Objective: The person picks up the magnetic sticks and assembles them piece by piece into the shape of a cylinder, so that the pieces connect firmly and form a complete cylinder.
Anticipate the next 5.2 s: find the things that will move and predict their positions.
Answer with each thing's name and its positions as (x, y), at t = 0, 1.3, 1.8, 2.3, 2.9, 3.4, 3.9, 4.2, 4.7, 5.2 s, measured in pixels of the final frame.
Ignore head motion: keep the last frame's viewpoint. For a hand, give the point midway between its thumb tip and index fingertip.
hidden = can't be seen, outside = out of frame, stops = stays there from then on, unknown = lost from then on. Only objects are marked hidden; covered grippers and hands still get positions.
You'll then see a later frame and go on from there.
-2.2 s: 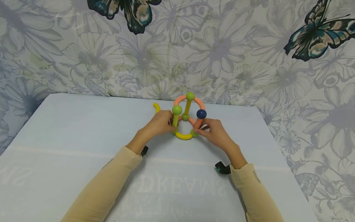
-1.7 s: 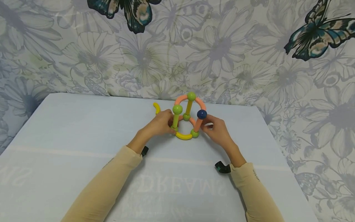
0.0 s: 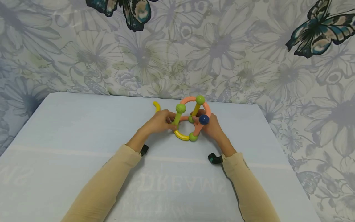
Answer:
yellow curved magnetic stick: (158, 107) (158, 107) (158, 107) (158, 107) (153, 112) (161, 110) (170, 113) (175, 114) (180, 116) (180, 117)
left hand: (174, 126) (172, 120) (171, 120) (160, 112) (148, 113) (157, 108) (165, 109) (167, 110) stops

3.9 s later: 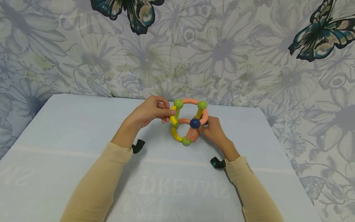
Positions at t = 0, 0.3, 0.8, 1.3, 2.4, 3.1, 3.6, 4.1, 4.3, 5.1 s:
magnetic stick-and-ball cylinder frame: (189, 121) (189, 121) (189, 121) (190, 122) (190, 121) (188, 120) (187, 116) (185, 114) (183, 114) (182, 113)
yellow curved magnetic stick: (172, 115) (178, 116) (182, 118) (182, 119) (180, 118) (176, 113) (174, 103) (174, 99) (174, 97) (172, 96)
left hand: (167, 112) (169, 112) (170, 113) (172, 112) (188, 136) (182, 138) (171, 135) (169, 128) stops

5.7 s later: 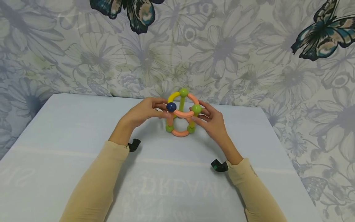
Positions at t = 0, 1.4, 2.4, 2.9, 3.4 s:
left hand: (167, 108) (167, 101) (167, 100) (167, 100) (156, 110)
right hand: (190, 109) (190, 109) (190, 109) (190, 108) (190, 123)

